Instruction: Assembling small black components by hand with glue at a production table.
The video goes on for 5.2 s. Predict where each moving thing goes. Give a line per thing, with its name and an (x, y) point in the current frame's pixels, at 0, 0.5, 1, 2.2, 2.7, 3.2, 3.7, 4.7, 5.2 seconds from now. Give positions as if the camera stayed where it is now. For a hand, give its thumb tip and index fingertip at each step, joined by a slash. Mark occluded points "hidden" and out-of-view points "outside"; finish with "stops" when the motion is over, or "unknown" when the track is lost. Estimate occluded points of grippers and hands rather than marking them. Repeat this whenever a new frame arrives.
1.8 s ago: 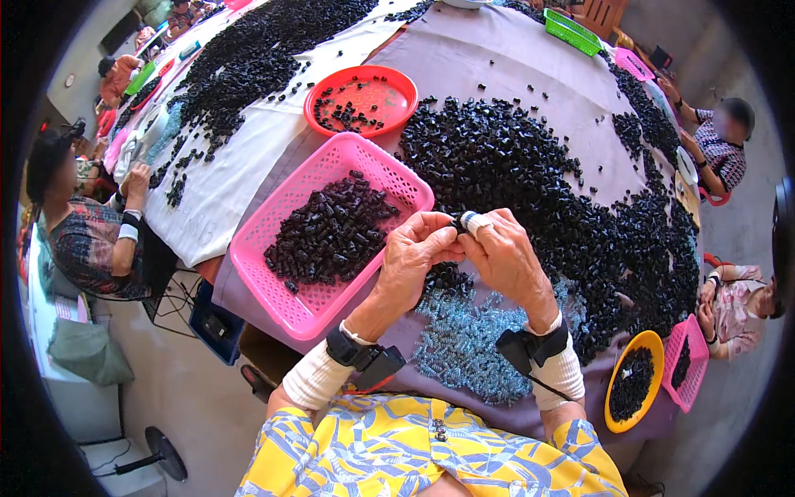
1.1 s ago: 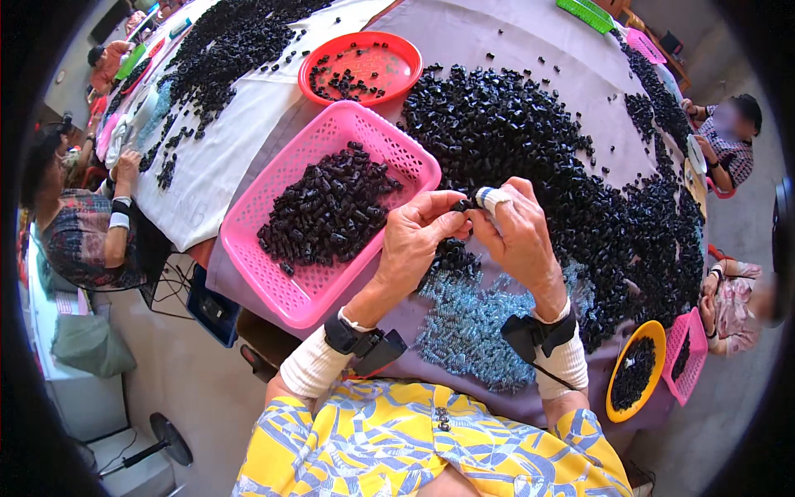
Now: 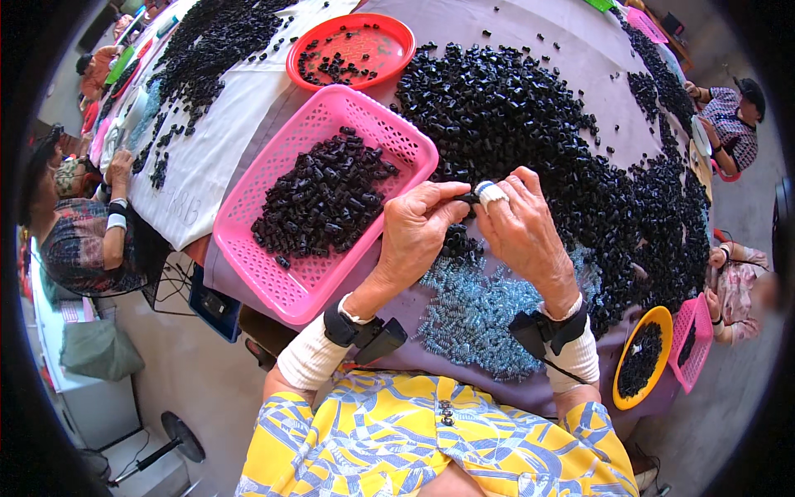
small black plastic component: (466, 198) (469, 194) (468, 201) (472, 209) (470, 211) (477, 209) (476, 212) stops
left hand: (458, 207)/(463, 188) (461, 204)/(466, 184) (456, 208)/(464, 188) (459, 217)/(471, 198) (461, 218)/(471, 199) (468, 211)/(475, 204) (462, 205)/(474, 216) (459, 208)/(472, 216) (451, 199)/(468, 219)
right hand: (481, 208)/(486, 201) (480, 205)/(485, 199) (481, 210)/(485, 204) (486, 218)/(490, 216) (485, 221)/(488, 221) (473, 223)/(487, 214) (468, 221)/(485, 209) (466, 223)/(483, 213) (467, 225)/(489, 219)

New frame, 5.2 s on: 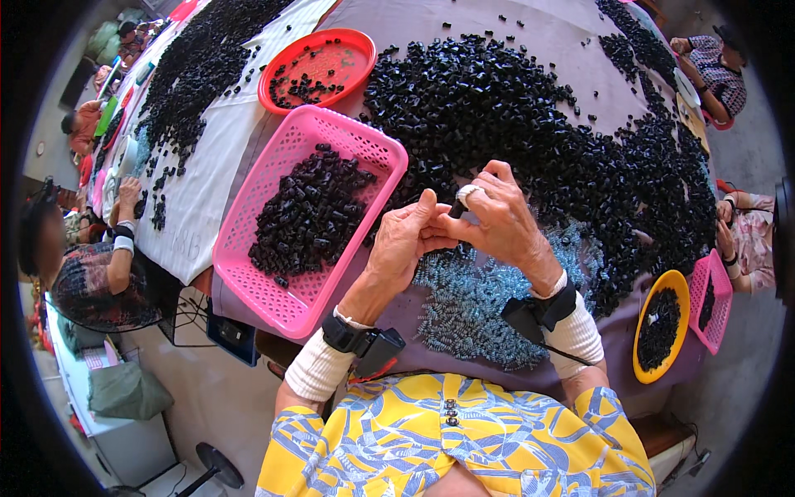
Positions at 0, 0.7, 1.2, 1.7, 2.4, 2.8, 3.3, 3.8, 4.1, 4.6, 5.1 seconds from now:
left hand: (426, 196)/(447, 213) (310, 183)/(346, 174) (414, 202)/(429, 201) (428, 203)/(442, 205) (443, 164)/(453, 166) (452, 154)/(458, 157) (453, 152)/(461, 154) (404, 99)/(417, 99) (417, 106)/(417, 105) (427, 120)/(428, 116) (424, 121)/(432, 121)
right hand: (446, 219)/(467, 210) (484, 184)/(490, 177) (462, 197)/(459, 191) (486, 193)/(481, 189) (444, 236)/(451, 219) (382, 279)/(397, 270) (394, 262)/(401, 251) (384, 321)/(384, 267) (377, 304)/(386, 268) (370, 307)/(374, 269) (377, 318)/(376, 269)

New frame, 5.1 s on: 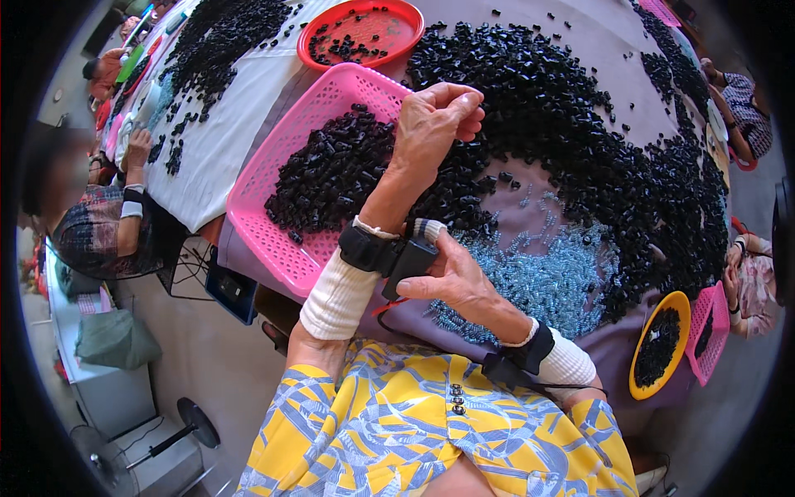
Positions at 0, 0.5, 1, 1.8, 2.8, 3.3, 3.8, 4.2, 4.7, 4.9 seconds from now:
small black plastic component: hidden hidden hidden (498, 183) (483, 189) (488, 198) (489, 204) (492, 198) (482, 187) (479, 187)
left hand: (472, 95)/(478, 97) (459, 115)/(471, 115) (465, 175)/(475, 178) (490, 190)/(494, 180) (482, 195)/(484, 185) (489, 204)/(492, 193) (486, 211)/(492, 198) (486, 207)/(491, 193) (479, 194)/(484, 183) (478, 192)/(482, 183)
right hand: (398, 286)/(401, 236) (483, 222)/(477, 204) (510, 180)/(513, 172) (501, 189)/(505, 179) (524, 179)/(528, 175) (503, 200)/(511, 194) (500, 204)/(513, 195) (496, 198)/(498, 181) (516, 184)/(520, 175) (512, 187)/(516, 179)

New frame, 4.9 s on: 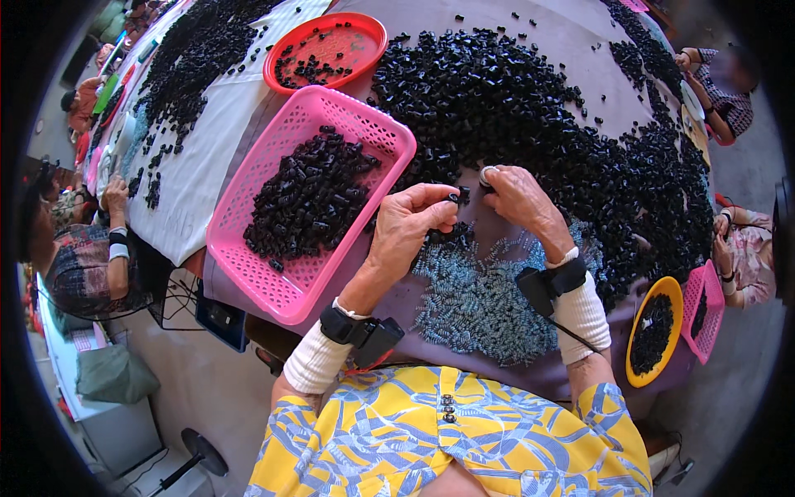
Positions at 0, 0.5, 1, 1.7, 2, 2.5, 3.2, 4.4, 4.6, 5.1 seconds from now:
small black plastic component: (453, 199) (466, 194) (462, 194) (467, 193) (465, 196) (463, 195) (463, 205) (466, 198) (470, 198) hidden
left hand: (453, 204)/(456, 194) (465, 199)/(469, 192) (462, 199)/(464, 189) (468, 203)/(469, 187) (462, 206)/(465, 187) (457, 208)/(461, 188) (452, 216)/(466, 196) (451, 188)/(467, 204) (442, 182)/(460, 203) (449, 181)/(467, 206)
right hand: (488, 194)/(492, 185) (482, 190)/(479, 179) (479, 193)/(482, 189) (481, 199)/(489, 187) (479, 203)/(485, 195) (479, 202)/(482, 192) (481, 216)/(484, 216) (458, 209)/(477, 201) (462, 207)/(481, 201) (464, 203)/(489, 203)

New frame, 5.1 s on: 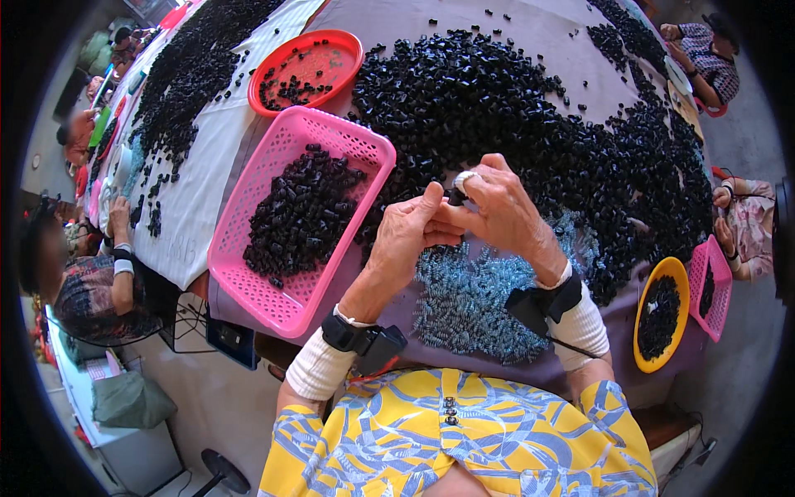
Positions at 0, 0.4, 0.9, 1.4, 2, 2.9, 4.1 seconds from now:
small black plastic component: hidden hidden hidden hidden hidden (434, 192) (458, 216)
left hand: (429, 187)/(451, 209) (403, 180)/(426, 183) (314, 185)/(343, 190) (391, 185)/(405, 188) (428, 199)/(436, 201) (437, 197)/(435, 188) (455, 225)/(458, 208)
right hand: (447, 207)/(472, 204) (435, 206)/(451, 182) (446, 234)/(437, 223) (507, 189)/(504, 181) (478, 208)/(483, 194) (485, 224)/(485, 212) (472, 214)/(469, 190)

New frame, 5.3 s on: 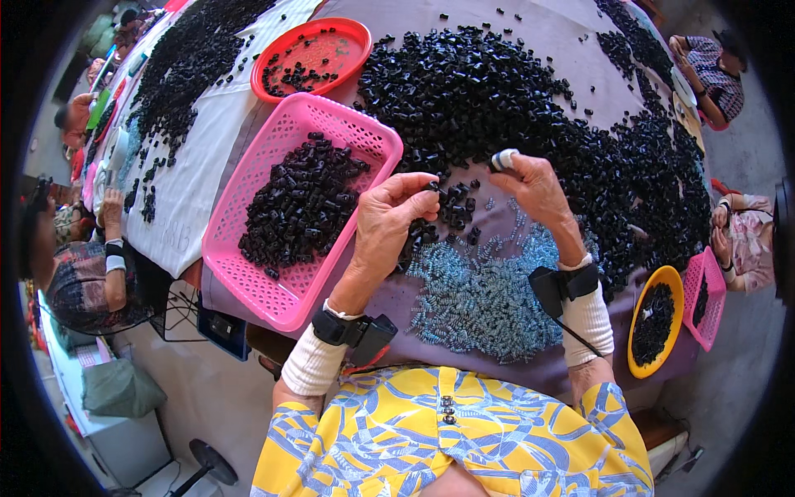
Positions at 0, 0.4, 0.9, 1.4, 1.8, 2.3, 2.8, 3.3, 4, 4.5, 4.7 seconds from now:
small black plastic component: (434, 186) (434, 190) (455, 198) (450, 192) (454, 192) (455, 193) (457, 198) (458, 196) (459, 202) (463, 203) (466, 203)
left hand: (433, 194)/(435, 181) (432, 196)/(433, 184) (453, 203)/(454, 194) (445, 199)/(450, 189) (449, 198)/(450, 187) (455, 202)/(456, 187) (455, 206)/(458, 190) (453, 207)/(454, 188) (449, 214)/(456, 195) (453, 215)/(458, 199) (456, 214)/(460, 196)
right hand: (493, 176)/(493, 173) (481, 183)/(484, 175) (470, 211)/(482, 199) (461, 208)/(475, 202) (470, 204)/(479, 194) (472, 200)/(478, 187) (477, 207)/(477, 201) (479, 205)/(476, 194) (475, 214)/(477, 206) (478, 216)/(478, 207) (475, 208)/(477, 203)

